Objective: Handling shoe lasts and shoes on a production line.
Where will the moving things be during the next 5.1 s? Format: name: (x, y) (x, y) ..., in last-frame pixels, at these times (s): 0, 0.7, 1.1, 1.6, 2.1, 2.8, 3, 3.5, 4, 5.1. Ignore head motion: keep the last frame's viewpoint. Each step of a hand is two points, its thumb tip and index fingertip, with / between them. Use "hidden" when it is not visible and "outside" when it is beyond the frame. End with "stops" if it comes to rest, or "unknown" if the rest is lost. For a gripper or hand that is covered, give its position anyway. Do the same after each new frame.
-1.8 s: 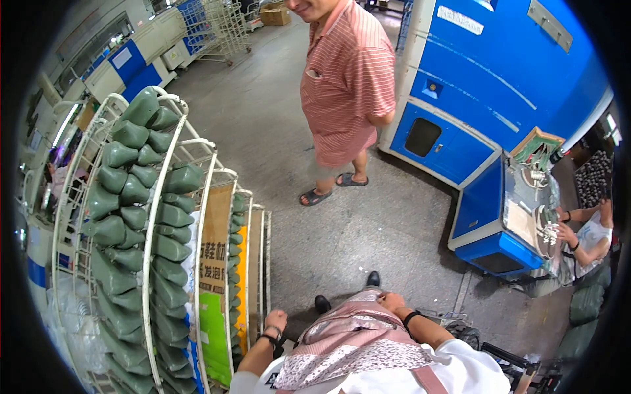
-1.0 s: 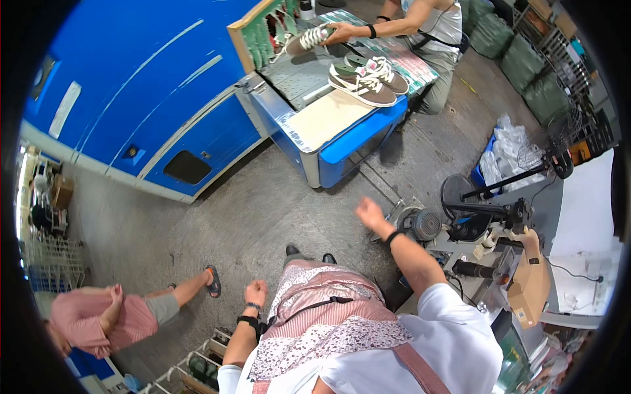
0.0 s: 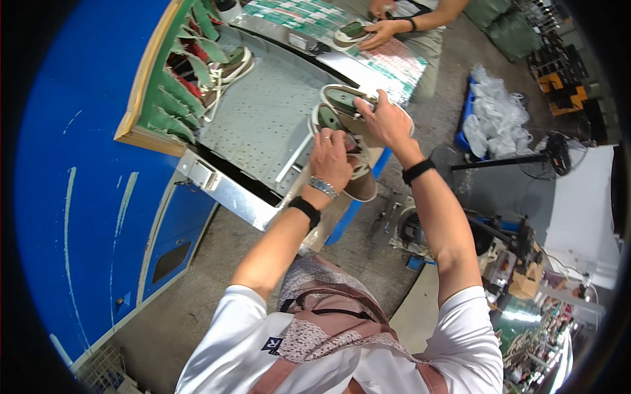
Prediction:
brown sneaker with white laces: (348, 158) (309, 197) (363, 266) (463, 333) (486, 297) (478, 292) (478, 292) (477, 307) (447, 308) (450, 303)
brown sneaker with white laces: (367, 110) (433, 274) (466, 337) (467, 342) stops
green plastic shoe last: (328, 120) hidden hidden (478, 316) hidden hidden hidden hidden (487, 293) (506, 335)
green plastic shoe last: (342, 99) (440, 264) (476, 330) hidden hidden (478, 338) stops
left hand: (353, 158)/(344, 134) (304, 210)/(301, 200) (374, 270)/(375, 267) (469, 343)/(472, 339) (475, 304)/(483, 295) (469, 297)/(474, 290) (468, 295)/(472, 289) (465, 308)/(473, 302) (447, 321)/(450, 319) (466, 304)/(464, 300)
right hand: (359, 102)/(380, 99) (452, 291)/(455, 279) (469, 348)/(472, 342) (478, 333)/(473, 321) (494, 308)/(514, 298) (489, 315)/(511, 299) (487, 316)/(511, 302) (483, 330)/(507, 324) (489, 306)/(477, 297) (495, 334)/(492, 316)

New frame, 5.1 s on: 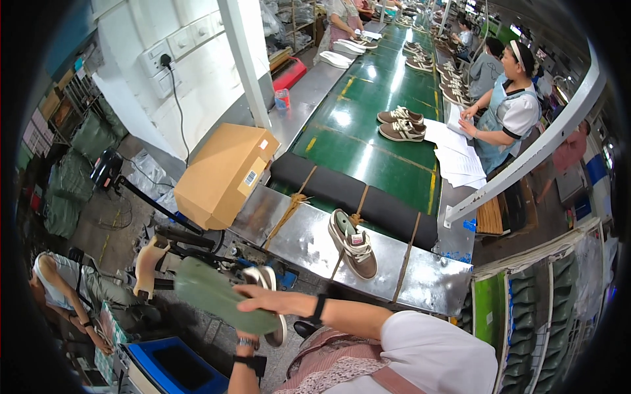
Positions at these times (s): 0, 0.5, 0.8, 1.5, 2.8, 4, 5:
brown sneaker with white laces: (268, 303) (290, 230) (292, 231) hidden hidden (282, 249) (326, 196)
brown sneaker with white laces: (353, 243) (353, 243) (353, 243) (299, 260) (232, 281) (266, 366) (316, 232)
green plastic shoe last: (223, 295) (404, 253) stops
green plastic shoe last: (344, 226) (344, 226) (344, 226) hidden hidden (197, 315) (423, 246)
left hand: (247, 304)/(250, 297) (297, 252)/(293, 235) (293, 266)/(281, 246) (271, 279)/(286, 263) (209, 294)/(222, 272) (250, 365)/(246, 360) (311, 224)/(300, 214)
right hand: (236, 306)/(228, 295) (398, 265)/(414, 253) (367, 260)/(384, 239) (316, 235)/(302, 224) (211, 297)/(206, 264) (216, 340)/(197, 289) (390, 267)/(406, 243)

